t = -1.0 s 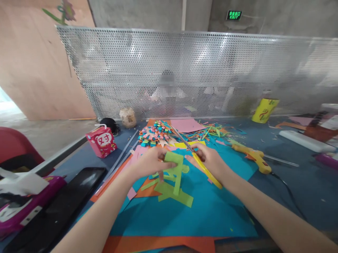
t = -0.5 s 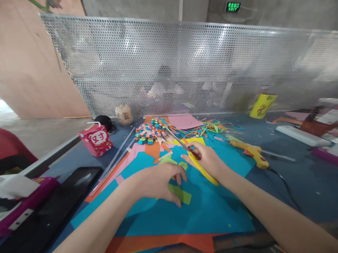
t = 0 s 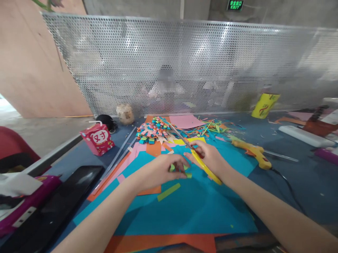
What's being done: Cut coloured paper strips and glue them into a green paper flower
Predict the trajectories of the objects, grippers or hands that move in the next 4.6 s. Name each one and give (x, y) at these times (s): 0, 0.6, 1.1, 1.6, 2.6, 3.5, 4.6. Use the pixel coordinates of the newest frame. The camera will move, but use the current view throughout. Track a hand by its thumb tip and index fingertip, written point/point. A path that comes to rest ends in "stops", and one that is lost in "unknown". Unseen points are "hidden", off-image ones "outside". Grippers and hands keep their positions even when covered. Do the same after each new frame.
yellow-handled scissors: (195, 155) (199, 150) (201, 146) (198, 151) (196, 158) stops
green paper strip: (181, 172) (177, 159) (175, 146) (153, 126) (158, 132) (158, 131) (160, 133)
left hand: (187, 176)/(187, 171) (185, 162)/(185, 148) (170, 144)/(167, 144) (143, 124)/(144, 121) (150, 127)/(152, 124) stops
right hand: (185, 156)/(188, 149) (184, 159)/(184, 145) (186, 152)/(190, 141) (187, 158)/(188, 143) (186, 164)/(185, 149) stops

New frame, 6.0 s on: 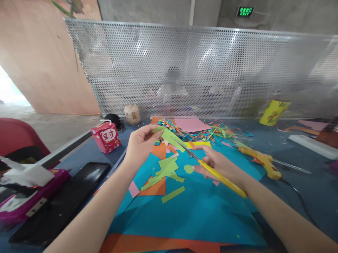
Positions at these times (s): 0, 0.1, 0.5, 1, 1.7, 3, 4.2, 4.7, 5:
green paper strip: (171, 138) (171, 138) (172, 138) (173, 140) (177, 143) (178, 141) (182, 145) (184, 148) (184, 151)
left hand: (164, 132)/(164, 130) (164, 132)/(164, 130) (165, 132)/(166, 132) (166, 134)/(167, 134) (169, 136)/(170, 136) (173, 138)/(168, 137) (176, 141)/(172, 142) (179, 144)/(174, 144) (182, 149)/(177, 148)

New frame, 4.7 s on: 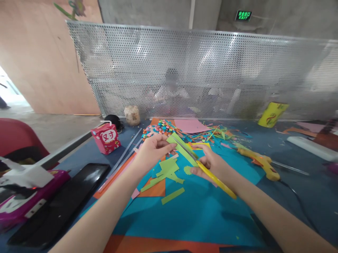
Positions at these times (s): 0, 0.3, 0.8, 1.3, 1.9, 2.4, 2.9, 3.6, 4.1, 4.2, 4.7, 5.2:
yellow-handled scissors: (201, 164) (199, 164) (203, 161) (206, 154) (207, 152) (205, 154) (200, 163) stops
green paper strip: (183, 149) (184, 152) (188, 143) (192, 135) (186, 136) (176, 144) (163, 126) (167, 129) stops
left hand: (179, 146)/(174, 145) (182, 150)/(177, 149) (173, 143)/(172, 144) (180, 154)/(180, 146) (181, 146)/(176, 137) (184, 150)/(183, 153) (170, 135)/(166, 134) (174, 138)/(170, 137) stops
right hand: (188, 170)/(191, 149) (188, 170)/(191, 149) (190, 164)/(193, 149) (191, 156)/(194, 152) (192, 158)/(194, 147) (189, 156)/(194, 147) (189, 166)/(190, 151) stops

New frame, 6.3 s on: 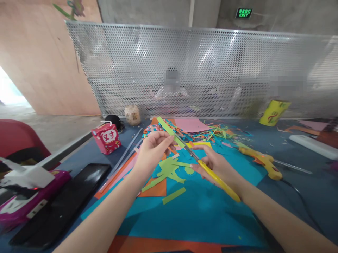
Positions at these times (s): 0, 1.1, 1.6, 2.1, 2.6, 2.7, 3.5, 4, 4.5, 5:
yellow-handled scissors: (202, 164) (202, 164) (202, 163) (202, 163) (202, 163) (202, 162) (204, 156) (197, 159) stops
green paper strip: (171, 132) (176, 138) (179, 140) (182, 142) (182, 142) (182, 142) (172, 136) (169, 154) (169, 167) (169, 167)
left hand: (175, 137)/(173, 140) (181, 141)/(177, 146) (184, 143)/(179, 148) (189, 146)/(182, 151) (188, 146)/(182, 151) (187, 147)/(182, 152) (176, 142)/(173, 147) (169, 159)/(166, 161) (163, 167)/(161, 165) (157, 160)/(158, 158)
right hand: (190, 165)/(191, 151) (190, 167)/(191, 150) (190, 167)/(191, 149) (190, 167)/(191, 148) (190, 166)/(192, 148) (190, 166)/(192, 147) (194, 157)/(198, 143) (194, 162)/(194, 151) (195, 165)/(190, 155) (195, 164)/(192, 153)

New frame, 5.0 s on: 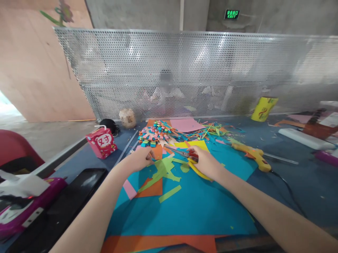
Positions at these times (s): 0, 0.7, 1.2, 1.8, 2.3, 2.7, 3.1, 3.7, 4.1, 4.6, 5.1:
yellow-handled scissors: (190, 159) (189, 159) (189, 160) (189, 160) (198, 149) (216, 134) (206, 140) (195, 157) (195, 159) (194, 161) (192, 161)
green paper strip: (164, 167) (164, 167) (164, 167) (164, 167) (193, 139) (213, 125) (201, 135) (179, 148) (170, 142) (163, 139) (166, 142)
left hand: (153, 161)/(154, 159) (160, 157)/(161, 150) (155, 165)/(157, 159) (147, 166)/(153, 160) (171, 146)/(168, 142) (209, 120)/(207, 123) (189, 123)/(193, 133) (178, 148)/(175, 152) (167, 140)/(163, 145) (161, 138)/(157, 142) (163, 139)/(159, 144)
right hand: (190, 162)/(186, 152) (188, 164)/(186, 153) (189, 164)/(185, 154) (190, 164)/(185, 154) (196, 149)/(194, 138) (210, 136)/(213, 125) (199, 141)/(202, 133) (184, 162)/(186, 145) (185, 164)/(185, 147) (184, 167)/(183, 151) (183, 170)/(183, 150)

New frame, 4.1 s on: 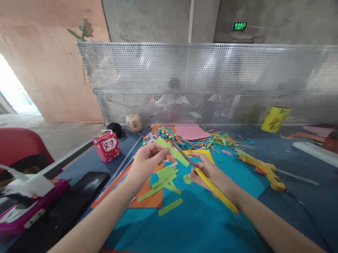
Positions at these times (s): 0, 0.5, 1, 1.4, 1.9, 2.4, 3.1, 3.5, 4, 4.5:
green paper strip: (173, 151) (166, 148) (169, 150) (169, 151) (169, 150) (169, 150) (170, 151) (171, 152) stops
right hand: (188, 175)/(189, 156) (187, 178)/(187, 160) stops

